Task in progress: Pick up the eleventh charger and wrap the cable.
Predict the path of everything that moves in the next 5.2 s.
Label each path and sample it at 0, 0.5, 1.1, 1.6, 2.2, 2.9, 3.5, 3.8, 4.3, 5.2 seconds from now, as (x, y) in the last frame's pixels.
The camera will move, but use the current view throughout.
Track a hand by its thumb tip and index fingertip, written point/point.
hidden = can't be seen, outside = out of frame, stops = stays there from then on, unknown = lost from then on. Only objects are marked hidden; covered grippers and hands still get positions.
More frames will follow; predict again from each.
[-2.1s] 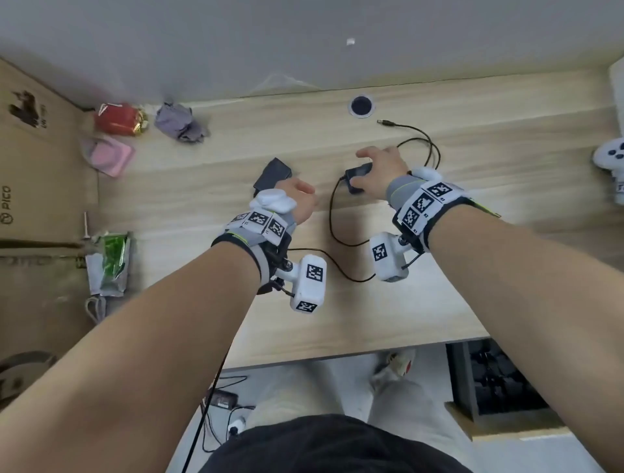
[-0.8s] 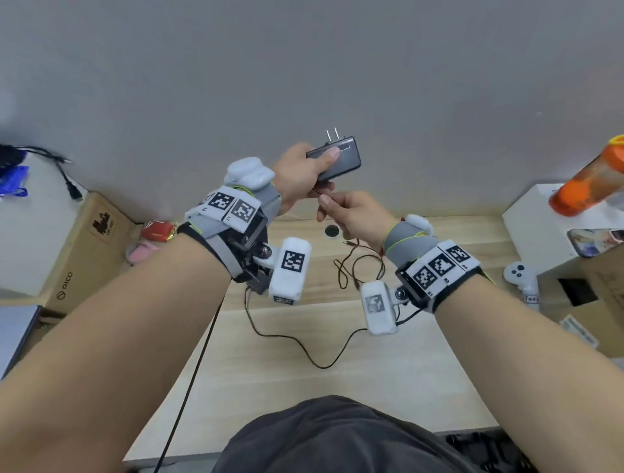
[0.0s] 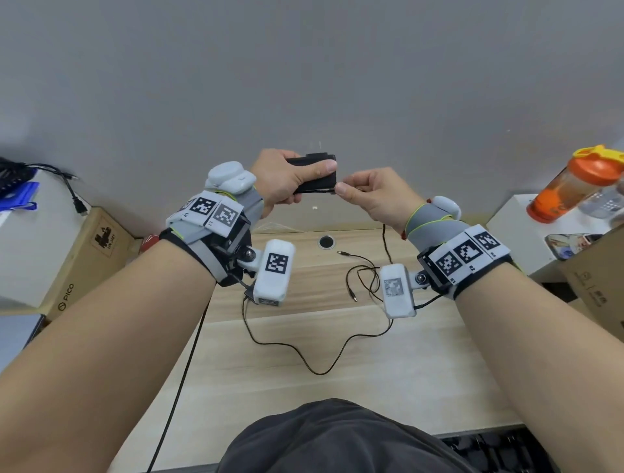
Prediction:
black charger with cable: (315, 173) (319, 190) (327, 167) (310, 171) (331, 191) (307, 173) (330, 186) (325, 160) (307, 179) (324, 158)
left hand: (335, 161)/(316, 172) (348, 189)/(321, 189) (348, 164)/(324, 168) (332, 165)/(305, 170) (349, 197)/(329, 188) (329, 166)/(294, 165) (350, 190)/(318, 175) (347, 158)/(310, 154) (330, 178)/(296, 171) (346, 151)/(308, 156)
right hand: (340, 184)/(337, 194) (341, 154)/(348, 158) (339, 159)/(335, 177) (317, 183)/(318, 197) (340, 154)/(344, 165) (317, 187)/(318, 206) (347, 146)/(346, 161) (336, 171)/(330, 186) (319, 180)/(320, 194) (330, 178)/(326, 201)

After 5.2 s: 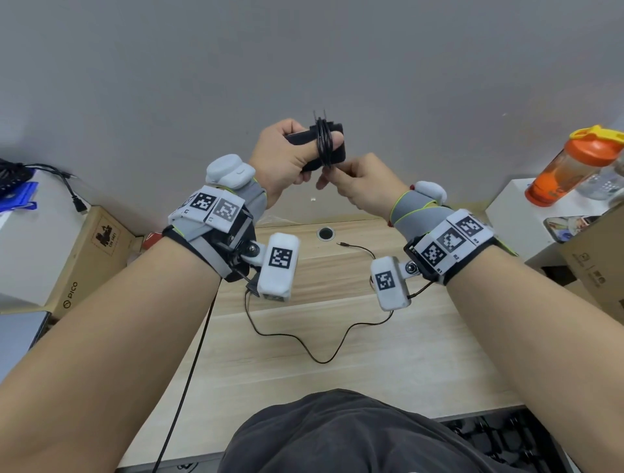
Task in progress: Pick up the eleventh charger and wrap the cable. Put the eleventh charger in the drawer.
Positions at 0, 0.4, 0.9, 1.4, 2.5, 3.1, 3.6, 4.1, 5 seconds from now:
black charger with cable: (319, 145) (305, 157) (307, 157) (311, 159) (324, 161) (328, 167) (322, 180) (334, 202) (443, 328)
left hand: (340, 137)/(302, 144) (327, 146)/(308, 142) (323, 153)/(321, 147) (324, 154)/(318, 143) (329, 162)/(321, 149) (328, 167)/(324, 158) (335, 151)/(331, 174) (345, 199)/(344, 198) (450, 295)/(433, 321)
right hand: (325, 166)/(322, 188) (317, 175)/(321, 188) (331, 162)/(323, 156) (325, 151)/(319, 156) (331, 156)/(344, 163) (340, 160)/(341, 145) (350, 153)/(352, 153) (351, 165)/(355, 179) (455, 313)/(447, 315)

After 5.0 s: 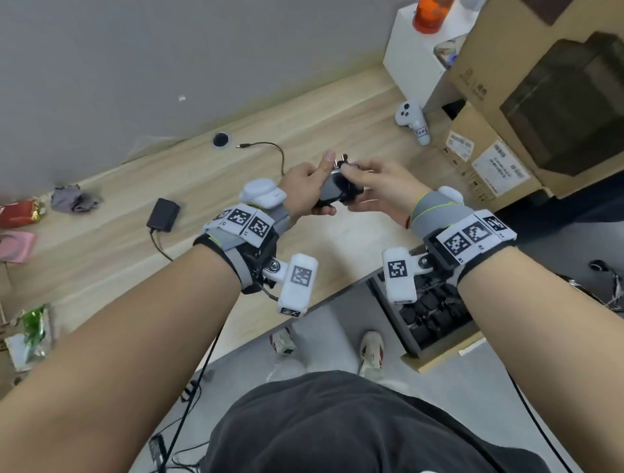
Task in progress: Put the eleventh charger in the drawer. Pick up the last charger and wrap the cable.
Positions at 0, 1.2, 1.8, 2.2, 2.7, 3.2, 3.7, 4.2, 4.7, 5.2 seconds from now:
black charger with cable: (338, 185) (418, 259) (404, 256) (406, 256) (420, 261) hidden hidden hidden hidden hidden
black charger with cable: (163, 215) (163, 215) (163, 215) (163, 215) (163, 215) (163, 215) (163, 215) (163, 209) (178, 198) (207, 57)
left hand: (333, 146)/(331, 184) (392, 293)/(372, 286) (382, 291)/(366, 278) unknown
right hand: (342, 163)/(341, 172) (422, 258)/(424, 255) (409, 253)/(412, 250) (411, 258)/(417, 254) (428, 264)/(422, 263) (345, 198)/(350, 203) (219, 186)/(226, 191) (205, 197)/(209, 202) (196, 198)/(205, 202) (215, 113)/(224, 131)

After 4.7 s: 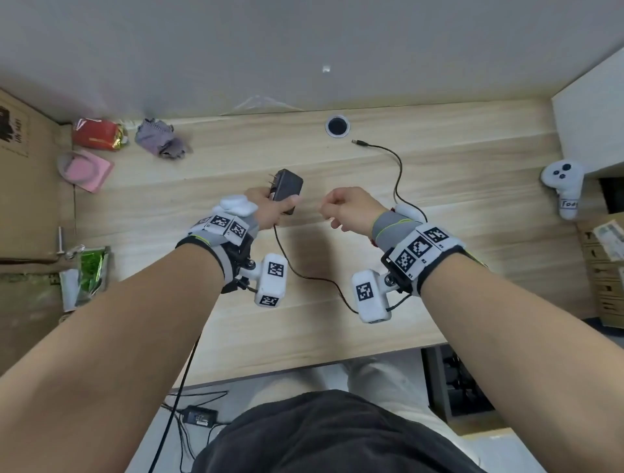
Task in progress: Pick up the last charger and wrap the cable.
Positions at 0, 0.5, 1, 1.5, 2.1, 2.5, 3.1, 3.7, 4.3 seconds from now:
black charger with cable: (286, 188) (459, 70) (585, 26) outside (557, 36) (581, 71) outside (549, 57) (610, 0)
left hand: (300, 195)/(285, 205) (477, 59)/(445, 95) outside/(577, 41) outside outside/(532, 34) outside/(557, 71) outside (612, 62)/(532, 55) outside
right hand: (317, 205)/(320, 210) (428, 146)/(431, 174) outside/(594, 54) (609, 25)/(552, 66) outside outside (573, 36)/(525, 76) outside outside/(616, 27)

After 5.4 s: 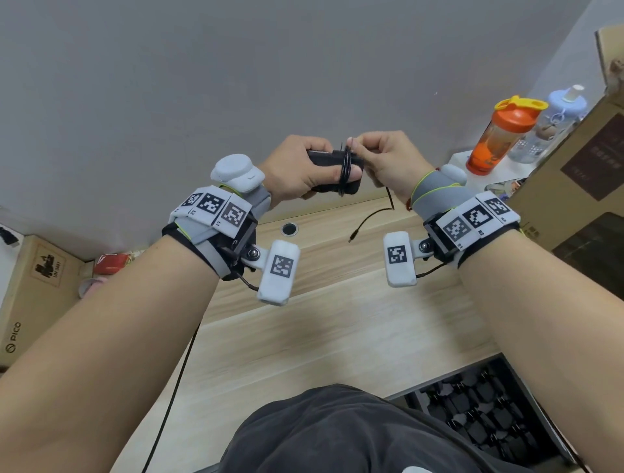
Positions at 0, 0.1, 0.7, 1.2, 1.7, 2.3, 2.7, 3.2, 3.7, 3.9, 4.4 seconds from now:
black charger with cable: (336, 171) (334, 161) (306, 172) (335, 179) (311, 148) (309, 163) (321, 159) (326, 160) (327, 167) (322, 169) (325, 191)
left hand: (358, 174)/(333, 173) (357, 159)/(333, 163) (329, 168)/(300, 172) (353, 184)/(327, 177) (337, 134)/(303, 149) (326, 157)/(313, 154) (318, 164)/(325, 165) (326, 164)/(320, 148) (327, 162)/(324, 171) (323, 152)/(315, 169) (340, 170)/(333, 195)
right hand: (345, 139)/(346, 160) (342, 147)/(339, 164) (323, 163)/(326, 177) (343, 146)/(350, 160) (327, 180)/(321, 196) (331, 152)/(326, 162) (323, 167)/(325, 190) (333, 163)/(351, 163) (336, 154)/(340, 150) (341, 156)/(333, 147) (347, 156)/(349, 164)

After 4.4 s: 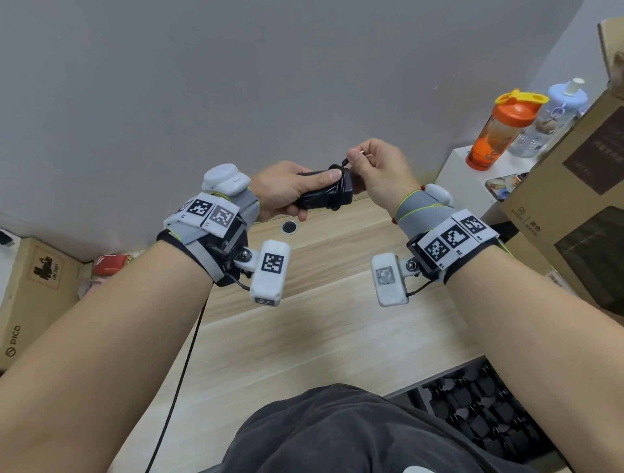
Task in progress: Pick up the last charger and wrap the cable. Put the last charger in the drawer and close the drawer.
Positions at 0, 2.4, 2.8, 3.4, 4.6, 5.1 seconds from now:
black charger with cable: (326, 188) (487, 373) (483, 359) (478, 367) hidden hidden
dark drawer with wooden front: (480, 413) (480, 413) (480, 413) (480, 413) (473, 377) (468, 361)
right hand: (348, 153)/(350, 161) (492, 373)/(490, 375) (485, 352)/(488, 356) (496, 378)/(495, 373) (494, 410)/(477, 407) (468, 381)/(457, 355)

